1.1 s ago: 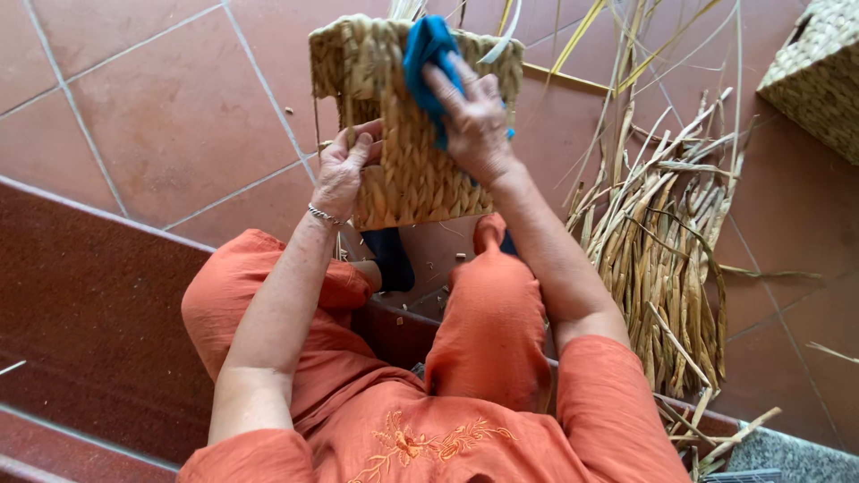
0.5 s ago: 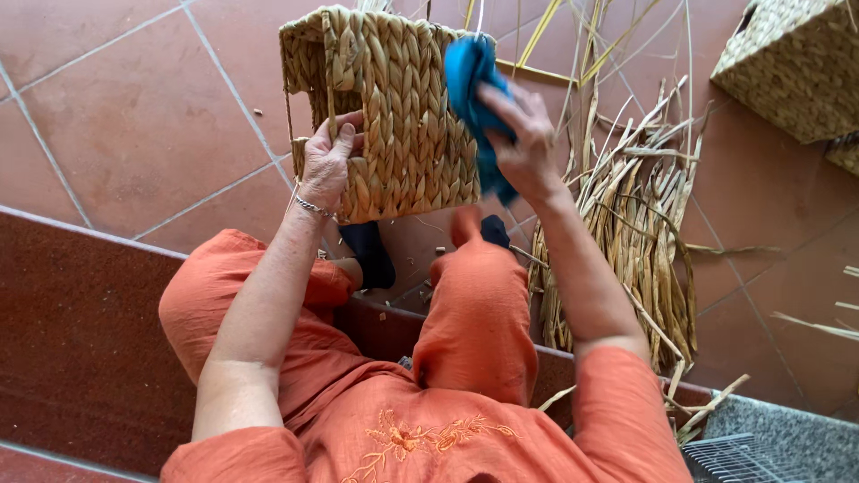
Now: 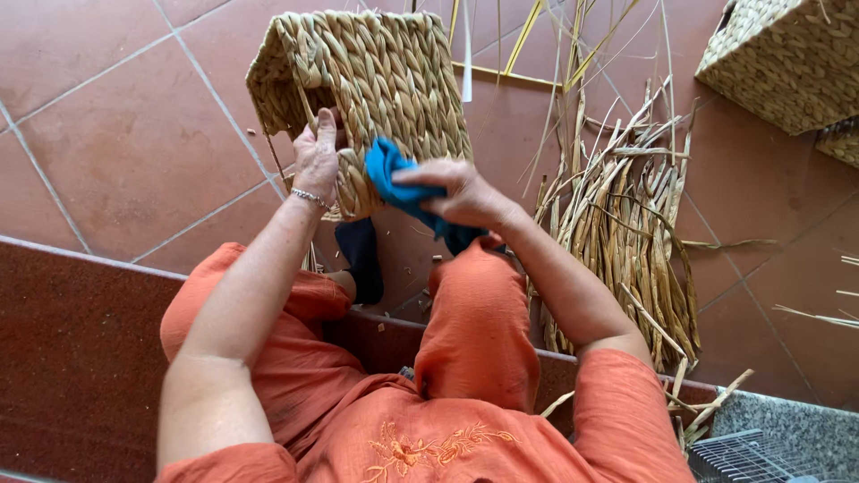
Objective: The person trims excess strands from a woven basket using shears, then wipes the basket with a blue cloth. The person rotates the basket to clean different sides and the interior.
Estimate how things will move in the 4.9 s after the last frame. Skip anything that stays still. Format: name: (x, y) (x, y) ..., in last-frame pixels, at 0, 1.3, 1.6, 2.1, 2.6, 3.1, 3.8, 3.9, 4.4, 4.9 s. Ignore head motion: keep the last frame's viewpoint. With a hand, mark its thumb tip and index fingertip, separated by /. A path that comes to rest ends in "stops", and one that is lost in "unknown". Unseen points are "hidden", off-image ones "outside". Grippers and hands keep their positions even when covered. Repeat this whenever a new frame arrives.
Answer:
woven rectangular basket: (365, 110) (415, 60) (426, 61) (400, 74) (371, 86) (422, 131) (390, 165) (388, 164) (389, 170) (371, 167)
blue cloth: (409, 190) (409, 83) (415, 96) (387, 111) (367, 118) (419, 183) (455, 120) (440, 130) (489, 203) (492, 231)
left hand: (325, 105)/(346, 110) (407, 52)/(402, 41) (409, 73)/(406, 63) (381, 92)/(374, 80) (356, 84)/(353, 73) (418, 149)/(411, 121) (329, 163)/(346, 161) (329, 163)/(347, 162) (322, 168)/(343, 171) (299, 160)/(331, 165)
right hand: (417, 196)/(395, 164) (547, 245)/(550, 232) (547, 164)/(551, 145) (539, 202)/(542, 194) (566, 318)/(565, 310) (452, 232)/(486, 163) (456, 158)/(467, 114) (442, 167)/(447, 122) (499, 233)/(499, 200) (495, 240)/(499, 207)

